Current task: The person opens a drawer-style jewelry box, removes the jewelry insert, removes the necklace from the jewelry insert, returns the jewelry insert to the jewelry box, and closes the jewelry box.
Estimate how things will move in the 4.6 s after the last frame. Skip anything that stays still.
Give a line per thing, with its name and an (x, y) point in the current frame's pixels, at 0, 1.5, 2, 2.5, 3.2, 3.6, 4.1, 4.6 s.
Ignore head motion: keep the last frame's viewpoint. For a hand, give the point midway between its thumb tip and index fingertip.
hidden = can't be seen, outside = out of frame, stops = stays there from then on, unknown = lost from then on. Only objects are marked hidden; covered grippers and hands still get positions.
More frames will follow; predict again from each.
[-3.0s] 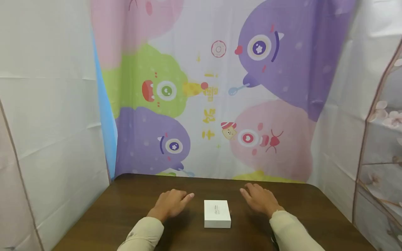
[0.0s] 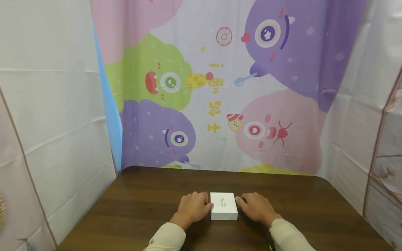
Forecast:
left hand: (207, 202) (215, 205) stops

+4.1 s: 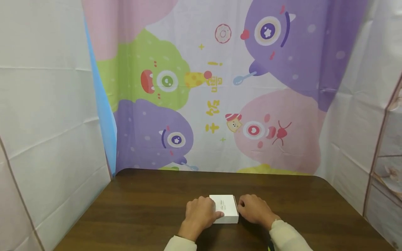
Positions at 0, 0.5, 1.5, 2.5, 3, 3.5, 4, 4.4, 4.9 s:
right hand: (236, 204) (237, 205) (239, 205) (242, 205) stops

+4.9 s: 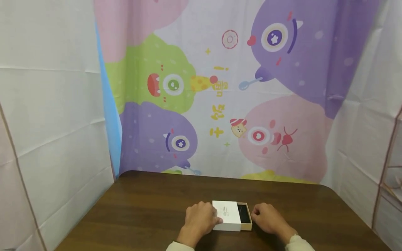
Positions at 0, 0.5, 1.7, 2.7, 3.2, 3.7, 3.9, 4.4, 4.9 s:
right hand: (248, 212) (249, 213) (252, 213) (255, 213) (255, 213) (257, 214) stops

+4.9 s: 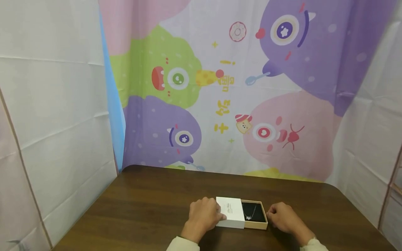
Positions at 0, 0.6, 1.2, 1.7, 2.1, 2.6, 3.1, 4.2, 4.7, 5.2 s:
right hand: (263, 211) (266, 212) (266, 211) (265, 209) (263, 205) (258, 200) (255, 205) (252, 211) (256, 210) (258, 211)

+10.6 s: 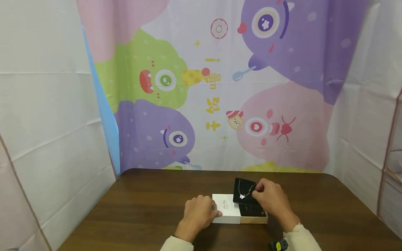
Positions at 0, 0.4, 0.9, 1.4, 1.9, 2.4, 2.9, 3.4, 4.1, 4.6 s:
black jewelry insert with silver necklace: (246, 192) (246, 191) (245, 190) (243, 187) (244, 186) (243, 184) (242, 182) (242, 179) stops
left hand: (215, 208) (216, 209) (216, 209) (216, 209) (216, 210) (216, 200) (224, 198) (229, 190) (237, 187) (245, 185)
right hand: (251, 189) (251, 188) (250, 186) (249, 183) (250, 182) (248, 179) (248, 177) (248, 175) stops

